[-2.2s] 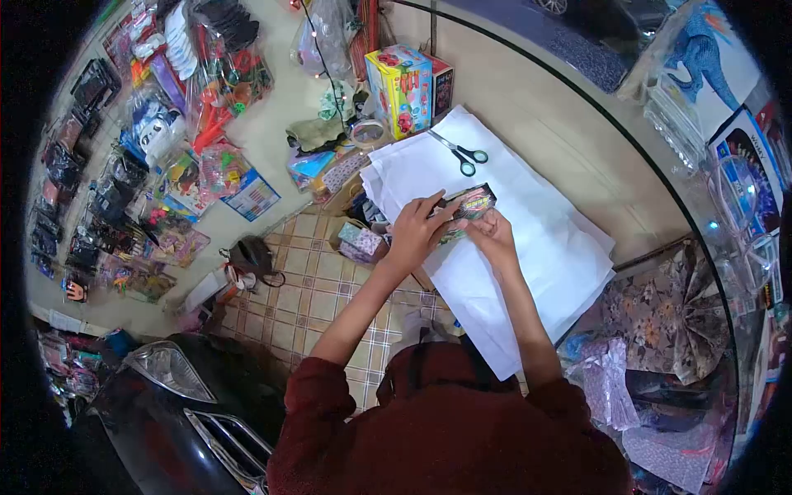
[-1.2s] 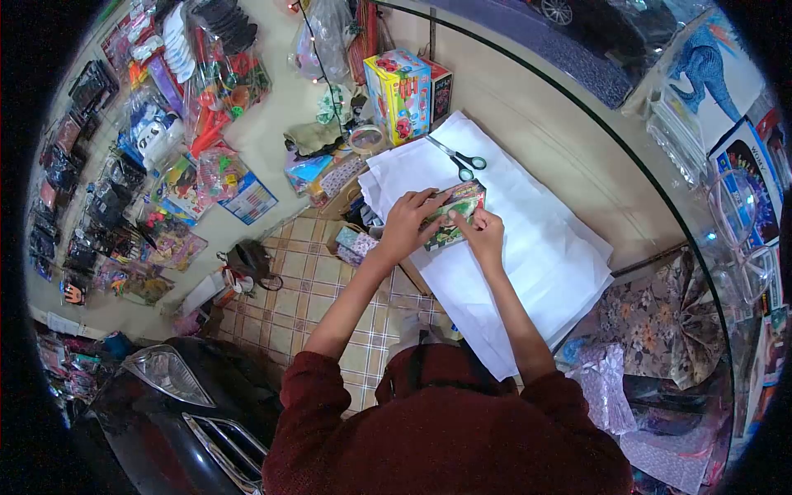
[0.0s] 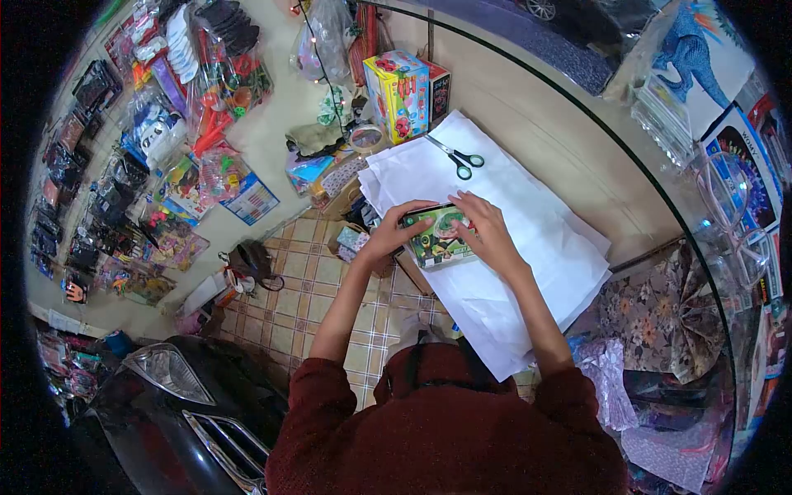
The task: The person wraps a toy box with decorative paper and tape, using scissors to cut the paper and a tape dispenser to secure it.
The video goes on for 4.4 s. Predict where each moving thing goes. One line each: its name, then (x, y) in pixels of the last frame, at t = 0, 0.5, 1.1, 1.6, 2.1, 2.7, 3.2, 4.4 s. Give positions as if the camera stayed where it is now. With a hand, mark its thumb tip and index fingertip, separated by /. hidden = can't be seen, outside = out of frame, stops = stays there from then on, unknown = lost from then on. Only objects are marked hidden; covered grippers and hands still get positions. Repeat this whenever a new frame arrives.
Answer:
green toy box: (439, 235) (443, 234) (436, 236) (471, 215) (478, 218) (478, 218) (478, 218) (463, 209)
black and green scissors: (458, 157) (458, 157) (458, 157) (458, 157) (455, 158) (453, 156) (492, 161) (483, 192)
left hand: (432, 223)/(435, 207) (424, 222)/(420, 205) (400, 234)/(395, 218) (428, 252)/(423, 233) (421, 251)/(416, 235) (419, 252)/(416, 236) (433, 250)/(427, 234) (446, 237)/(438, 207)
right hand: (455, 225)/(453, 200) (449, 232)/(458, 195) (459, 267)/(435, 197) (461, 231)/(490, 192) (461, 178)/(468, 166) (455, 178)/(466, 157) (496, 184)/(505, 170) (465, 235)/(489, 196)

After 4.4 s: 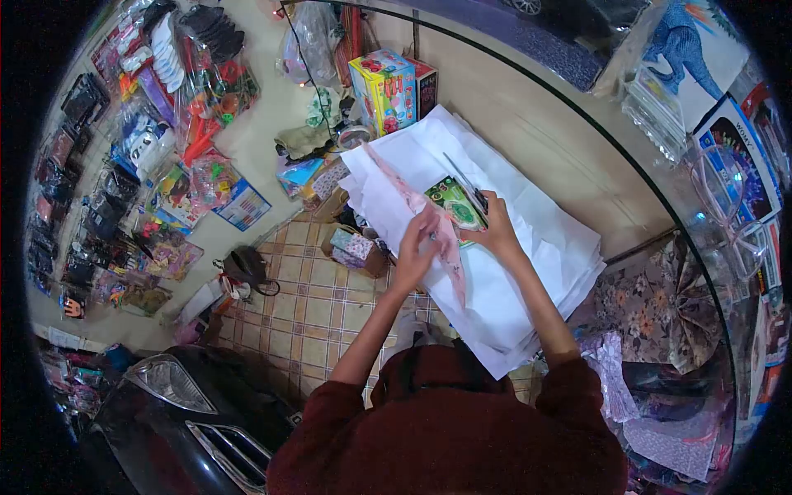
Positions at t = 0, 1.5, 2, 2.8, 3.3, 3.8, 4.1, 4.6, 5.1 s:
green toy box: (454, 207) (443, 213) (444, 209) (443, 206) (440, 211) (450, 270) (446, 272) (435, 259) (434, 256)
black and green scissors: (473, 189) (438, 232) (472, 182) (519, 218) stops
pink floral wrapping paper with white back: (468, 241) (447, 246) (443, 243) (444, 244) (436, 247) (432, 234) (428, 225) (425, 220) (422, 223)
left hand: (438, 237)/(428, 207) (393, 245)/(398, 207) (431, 245)/(418, 184) (448, 239)/(418, 177) (429, 246)/(411, 178) (439, 310)/(425, 242) (416, 291)/(415, 245) (406, 299)/(398, 272) (399, 300)/(393, 286)
right hand: (457, 233)/(479, 193) (464, 239)/(443, 217) (485, 212)/(482, 182) (514, 254)/(505, 225) (476, 353)/(446, 299) (476, 332)/(469, 323) (468, 301)/(464, 292) (459, 269)/(461, 257) (453, 270)/(456, 258)

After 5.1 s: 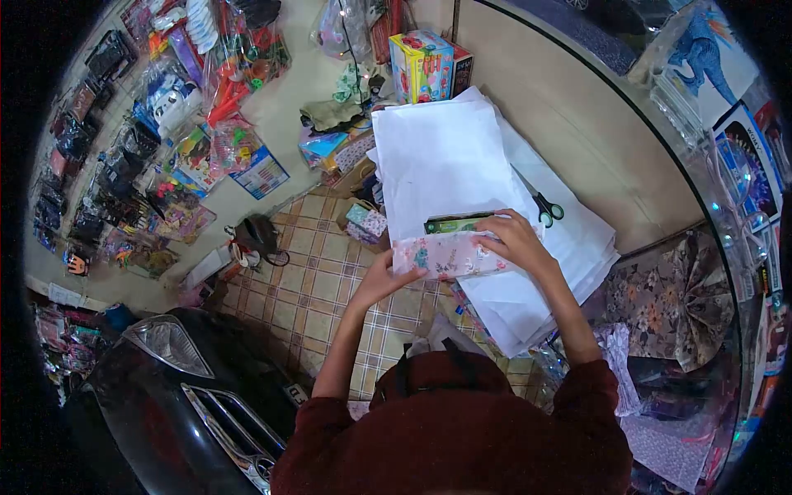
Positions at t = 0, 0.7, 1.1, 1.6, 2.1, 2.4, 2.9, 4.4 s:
left hand: (422, 268)/(417, 254) (449, 289)/(456, 251) (442, 281)/(460, 254) (444, 274)/(461, 243) (440, 248)/(455, 216) (440, 218)/(449, 189) (439, 185)/(442, 167) (428, 168)/(435, 158)
right hand: (477, 243)/(480, 232) (471, 242)/(480, 234) (471, 245)/(475, 231) (474, 234)/(470, 220) (487, 241)/(473, 211) (484, 217)/(478, 186) (481, 189)/(473, 168) (458, 210)/(443, 177)

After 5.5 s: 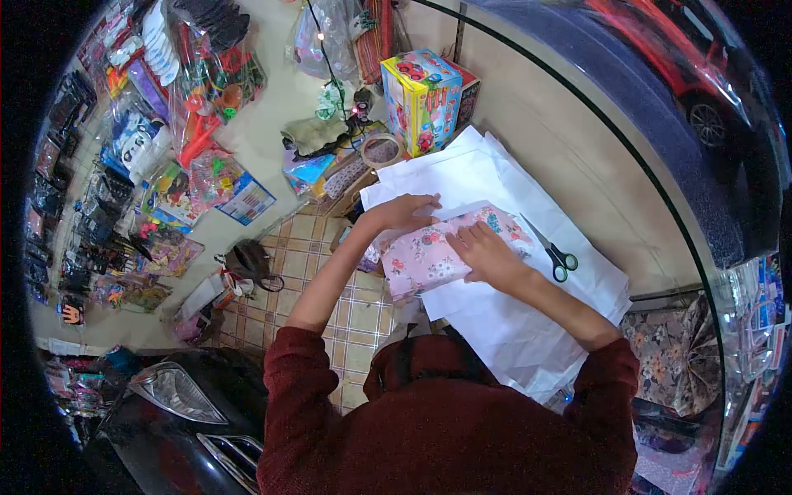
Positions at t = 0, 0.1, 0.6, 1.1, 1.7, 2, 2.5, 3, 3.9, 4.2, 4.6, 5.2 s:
pink floral wrapping paper with white back: (448, 250) (448, 250) (449, 249) (446, 238) (439, 211) (434, 203) (441, 200) (463, 225) (457, 261) (471, 300) (466, 288) (480, 246)
left hand: (434, 225)/(439, 208) (437, 221)/(435, 211) (435, 215)/(432, 219) (435, 211)/(431, 206) (422, 189)/(414, 171) (427, 184)/(427, 183) (437, 227)/(429, 187) (452, 250)/(458, 202) (441, 252)/(441, 236) (482, 290)/(477, 261) (478, 285)/(465, 261) (458, 262)/(474, 235)
right hand: (466, 266)/(455, 236) (469, 278)/(454, 236) (466, 277)/(452, 235) (462, 261)/(447, 223) (452, 229)/(438, 195) (453, 211)/(435, 178) (462, 216)/(442, 183) (486, 256)/(484, 212) (462, 332)/(439, 296) (484, 294)/(471, 245) (486, 284)/(483, 253) (492, 269)/(503, 241)

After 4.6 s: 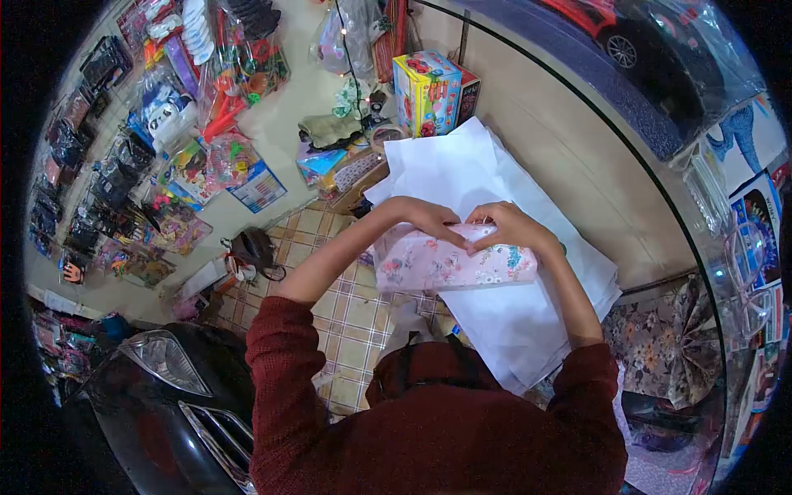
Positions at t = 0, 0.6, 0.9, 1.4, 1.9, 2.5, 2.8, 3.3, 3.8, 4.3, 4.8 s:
pink floral wrapping paper with white back: (454, 257) (469, 217) (465, 225) (459, 222) (460, 225) (465, 211) (464, 215) (470, 215) (472, 209) (467, 207) (458, 191)
white paper sheet: (448, 198) (448, 198) (448, 198) (448, 198) (449, 190) (452, 240) (461, 246) (475, 251) (481, 248) (487, 245) (487, 245)
left hand: (465, 251)/(456, 236) (448, 232)/(463, 205) (447, 259)/(458, 237) (446, 260)/(450, 239) (435, 290)/(442, 258) (454, 291)/(468, 268) (488, 319)/(500, 293) (425, 230)/(400, 224) (426, 226)/(402, 224) (401, 207)/(366, 192) (359, 181)/(354, 173)
right hand: (473, 253)/(472, 226) (481, 243)/(491, 214) (477, 258)/(483, 235) (475, 254)/(482, 237) (463, 258)/(451, 206) (463, 237)/(462, 181) (458, 241)/(463, 184) (459, 244)/(469, 187) (460, 237)/(470, 182) (442, 211)/(469, 173) (404, 153)/(399, 149)

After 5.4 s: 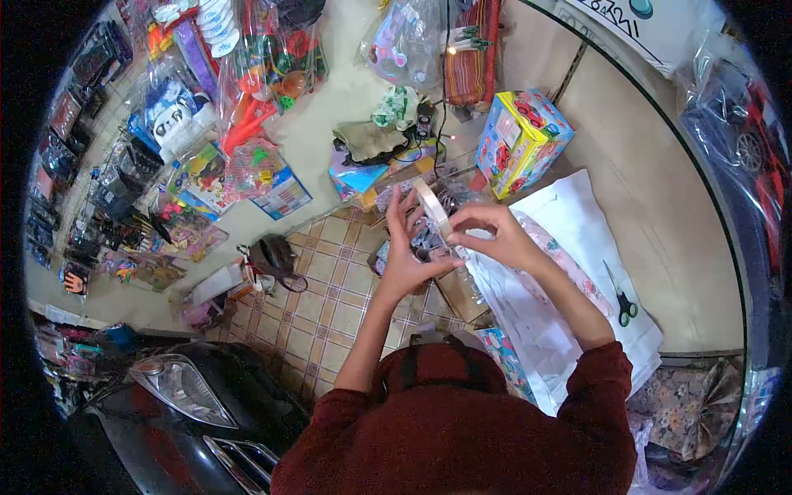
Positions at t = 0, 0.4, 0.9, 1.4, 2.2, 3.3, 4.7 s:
roll of clear tape: (433, 213) (418, 228) (406, 236) (406, 239) (421, 240) (571, 307) (575, 297)
left hand: (458, 257)/(398, 187) (443, 263)/(391, 189) (391, 245)/(365, 196) (395, 239)/(372, 202) (389, 228)/(375, 202) (462, 308)/(438, 296) (466, 349)/(488, 336)
right hand: (452, 242)/(449, 228) (440, 262)/(433, 249) (429, 268)/(424, 256) (442, 266)/(434, 255) (455, 266)/(447, 254) (563, 337)/(562, 330) (625, 325)/(627, 316)

